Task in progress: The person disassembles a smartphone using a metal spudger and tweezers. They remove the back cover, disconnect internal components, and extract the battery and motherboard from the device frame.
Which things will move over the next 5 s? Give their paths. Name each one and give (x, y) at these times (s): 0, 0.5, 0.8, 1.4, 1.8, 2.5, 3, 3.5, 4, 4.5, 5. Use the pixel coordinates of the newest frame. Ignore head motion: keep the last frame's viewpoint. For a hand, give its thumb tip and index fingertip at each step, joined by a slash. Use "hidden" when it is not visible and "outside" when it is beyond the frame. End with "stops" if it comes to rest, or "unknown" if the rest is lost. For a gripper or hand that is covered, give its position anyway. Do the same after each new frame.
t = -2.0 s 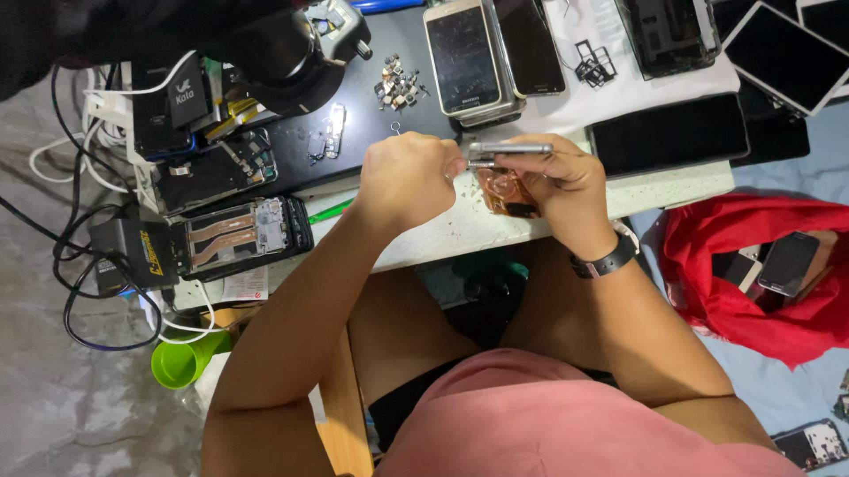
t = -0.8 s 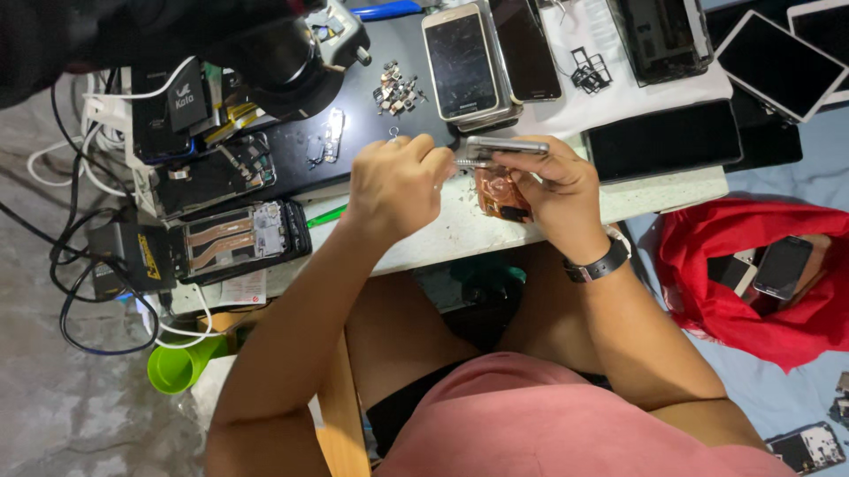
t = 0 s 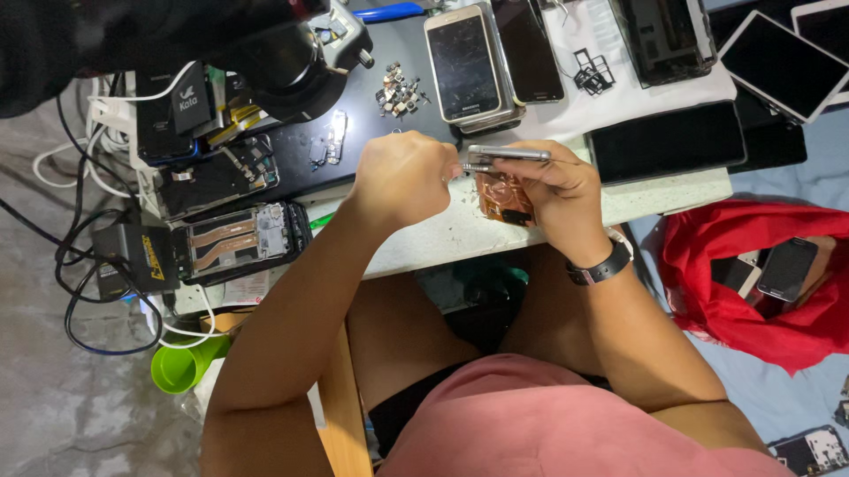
silver smartphone frame: (509, 155) (510, 129) (514, 128) (509, 151) (510, 181) (509, 182) (508, 174) (505, 179) stops
metal spudger: (455, 168) (429, 155) (426, 156) (423, 182) (424, 192) (428, 220) (439, 230) (424, 189) (429, 180) (426, 178) (438, 163)
broken display panel with copper foil: (504, 197) (510, 170) (517, 167) (507, 197) (506, 216) stops
left hand: (442, 176)/(452, 171) (425, 161)/(421, 160) (423, 159)/(417, 157) (423, 184)/(421, 179) (425, 192)/(421, 191) (430, 221)/(427, 209) (439, 231)/(438, 221) (413, 201)/(416, 200) (414, 193)/(426, 184) (418, 187)/(426, 186) (431, 175)/(433, 166)
right hand: (521, 178)/(502, 164) (522, 155)/(504, 133) (537, 152)/(505, 143) (530, 183)/(494, 172) (535, 201)/(492, 188) (520, 205)/(488, 185) (517, 205)/(486, 182) (519, 206)/(485, 186) (511, 200)/(487, 184) (514, 201)/(490, 184) (520, 205)/(490, 185)

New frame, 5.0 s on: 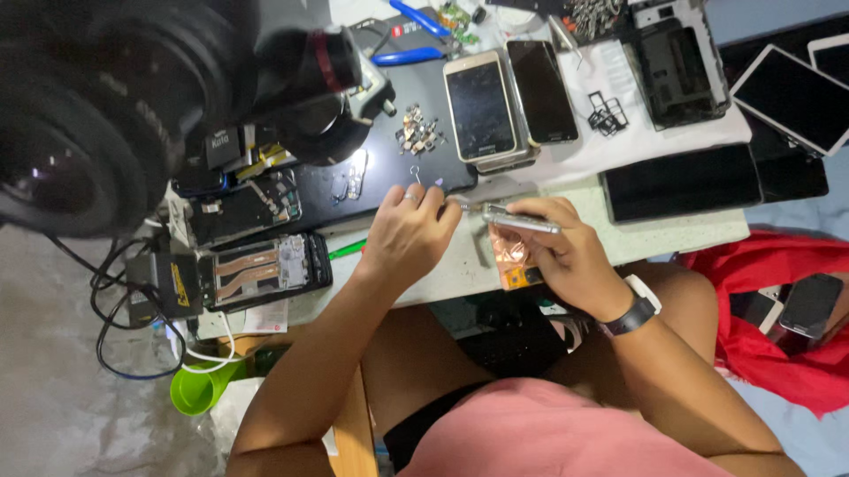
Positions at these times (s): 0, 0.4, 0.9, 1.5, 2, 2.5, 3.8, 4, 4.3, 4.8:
silver smartphone frame: (520, 221) (516, 217) (529, 199) (645, 160) (651, 169) (622, 178) (570, 194) (565, 195) (557, 192) (552, 193)
metal spudger: (451, 205) (454, 204) (449, 210) (438, 257) (401, 250) (378, 247) stops
broken display panel with copper foil: (513, 256) (518, 252) (516, 238) (612, 199) (618, 201) (594, 209) (560, 219) (562, 219) (564, 215) (562, 211)
left hand: (445, 214)/(446, 205) (439, 215)/(445, 213) (433, 224)/(438, 223) (439, 265)/(445, 254) (387, 262)/(397, 244) (377, 258)/(384, 239) (487, 185)/(494, 162) (485, 187)/(494, 171) stops
right hand: (531, 242)/(501, 224) (519, 236)/(506, 221) (523, 225)/(507, 200) (624, 191)/(635, 159) (636, 201)/(649, 168) (609, 205)/(615, 177) (573, 219)/(582, 181) (567, 216)/(575, 175) (571, 213)/(568, 179) (581, 210)/(564, 197)

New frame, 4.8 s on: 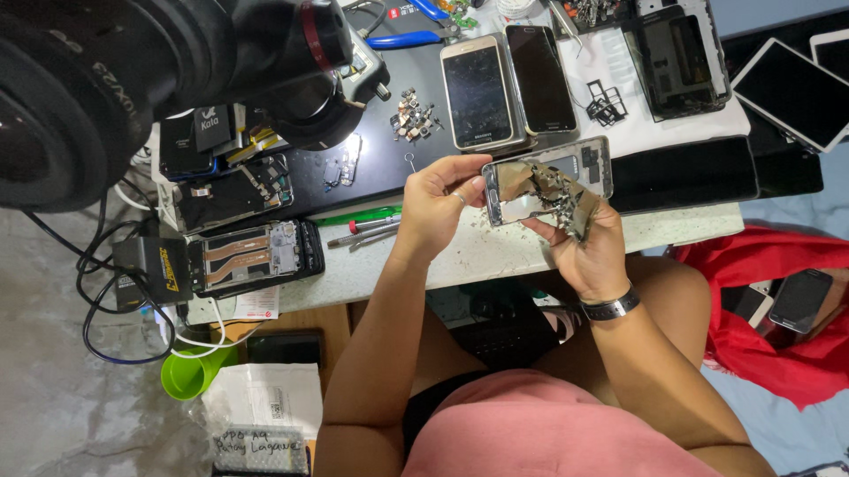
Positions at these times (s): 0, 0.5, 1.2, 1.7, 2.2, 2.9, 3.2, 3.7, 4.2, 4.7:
silver smartphone frame: (547, 182) (552, 190) (554, 192) (549, 199) (551, 196) (560, 189) stops
broken display panel with copper foil: (557, 200) (529, 237) (530, 229) (523, 214) (527, 214) (537, 213) stops
left hand: (481, 179)/(488, 159) (512, 202)/(514, 176) (524, 222)/(515, 190) (516, 223)/(512, 201) (526, 209)/(517, 197) (526, 207)/(525, 205) (528, 207)/(525, 205) (527, 207)/(518, 202) (526, 210)/(521, 205) (524, 215)/(521, 210)
right hand: (576, 200)/(559, 186) (554, 219)/(533, 210) (558, 209)/(545, 186) (551, 215)/(537, 196) (550, 215)/(542, 195) (555, 204)/(560, 183) (557, 203)/(564, 180) (552, 204)/(555, 185) (557, 209)/(564, 191) (559, 207)/(567, 186)

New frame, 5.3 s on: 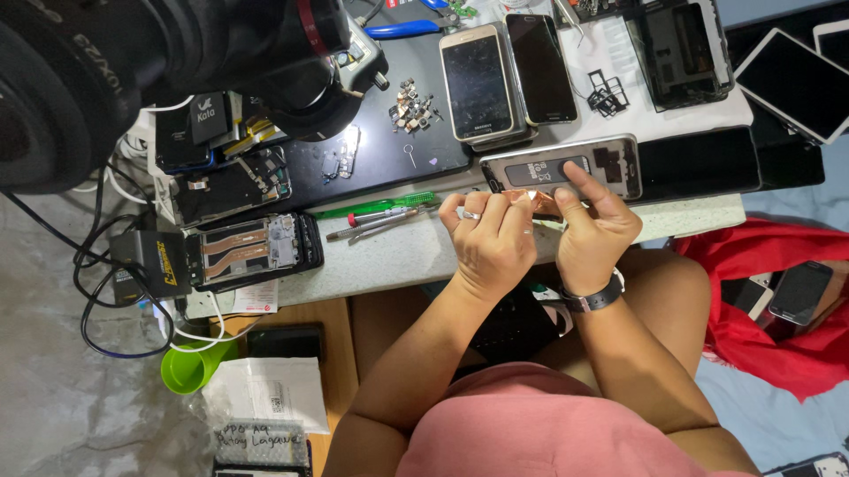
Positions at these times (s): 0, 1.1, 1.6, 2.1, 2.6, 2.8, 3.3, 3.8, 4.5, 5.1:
silver smartphone frame: (561, 172) (554, 165) (550, 162) (547, 159) (544, 155) (543, 154) (601, 108) (640, 107) (683, 147) (678, 146)
broken display panel with copper foil: (536, 203) (533, 203) (528, 203) (529, 203) (525, 204) (526, 205) (510, 210) (487, 184) (482, 209) (517, 208)
left hand: (525, 204)/(528, 203) (523, 206)/(521, 209) (516, 209)/(519, 213) (519, 206)/(519, 210) (517, 206)/(515, 207) (516, 207)/(514, 208) (504, 211)/(496, 222) (476, 189)/(470, 178) (460, 218)/(449, 212) (499, 211)/(491, 200)
right hand: (559, 190)/(573, 166) (555, 185)/(570, 155) (551, 184)/(564, 155) (550, 179)/(558, 150) (546, 178)/(553, 148) (547, 178)/(552, 148) (608, 133)/(617, 101) (638, 133)/(660, 103) (662, 174)/(714, 146) (667, 168)/(708, 138)

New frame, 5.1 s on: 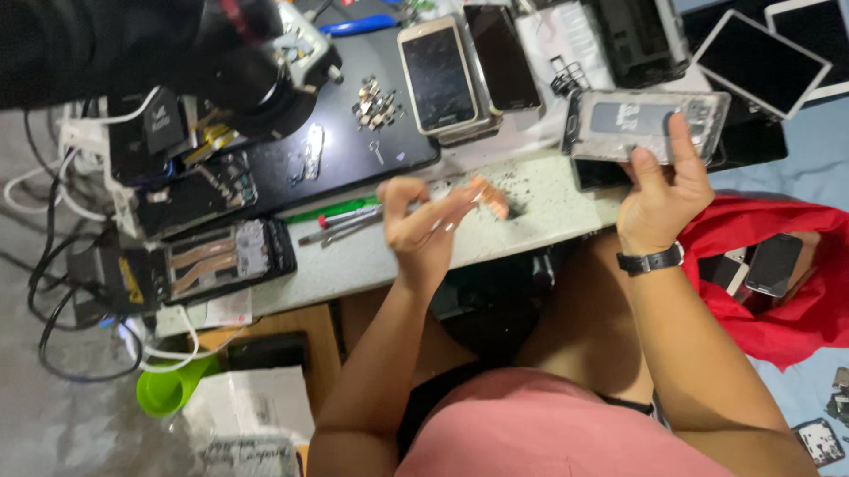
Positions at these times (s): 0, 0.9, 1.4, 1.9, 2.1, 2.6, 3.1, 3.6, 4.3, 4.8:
silver smartphone frame: (645, 127) (631, 126) (619, 135) (624, 136) (625, 135) (621, 134) (618, 132) (549, 131) (541, 129) (546, 134)
broken display panel with copper foil: (494, 199) (479, 190) (487, 200) stops
left hand: (476, 203)/(467, 192) (438, 200)/(458, 193) (461, 314)/(475, 301) (407, 308)/(373, 278) (435, 298)/(409, 268) (464, 294)/(453, 292) (481, 302)/(471, 301) (464, 200)/(453, 170) (464, 168)/(469, 128) (478, 169)/(479, 140)
right hand: (636, 150)/(673, 118) (632, 146)/(662, 115) (624, 150)/(646, 123) (634, 153)/(654, 127) (635, 150)/(654, 123) (628, 153)/(646, 127) (628, 150)/(657, 118) (574, 143)/(631, 76) (562, 133)/(592, 88) (555, 125)/(597, 98)

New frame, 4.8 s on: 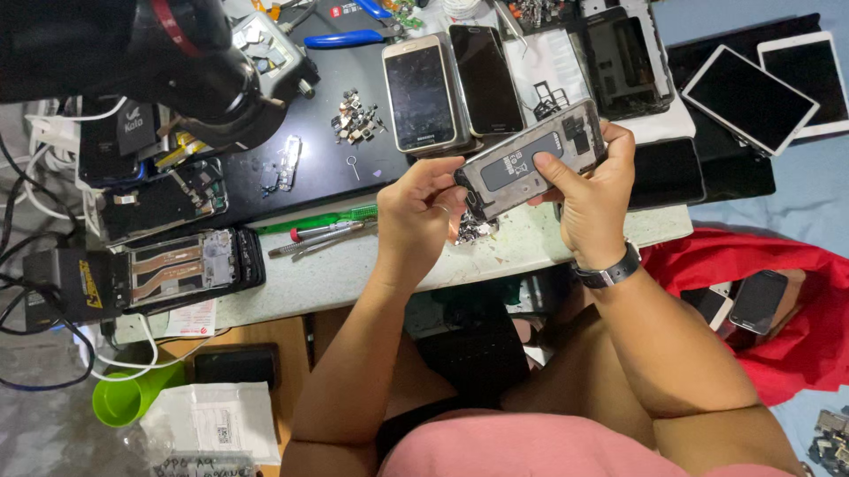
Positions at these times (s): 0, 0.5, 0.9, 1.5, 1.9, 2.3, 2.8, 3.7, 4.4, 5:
silver smartphone frame: (529, 160) (514, 160) (495, 164) (486, 171) (472, 172) (469, 171) (468, 172) (493, 163) (604, 113) (599, 117)
left hand: (458, 191)/(459, 162) (440, 193)/(440, 159) (422, 193)/(419, 159) (415, 198)/(409, 169) (400, 197)/(391, 167) (400, 201)/(391, 171) (399, 201)/(394, 173) (426, 211)/(420, 193) (327, 249)/(316, 250) (336, 250)/(331, 244)
right hand: (540, 151)/(585, 125) (523, 153)/(575, 127) (539, 151)/(560, 136) (553, 143)/(549, 139) (551, 147)/(532, 140) (533, 153)/(523, 136) (537, 152)/(521, 132) (542, 154)/(535, 115) (616, 120)/(624, 72) (615, 123)/(622, 78)

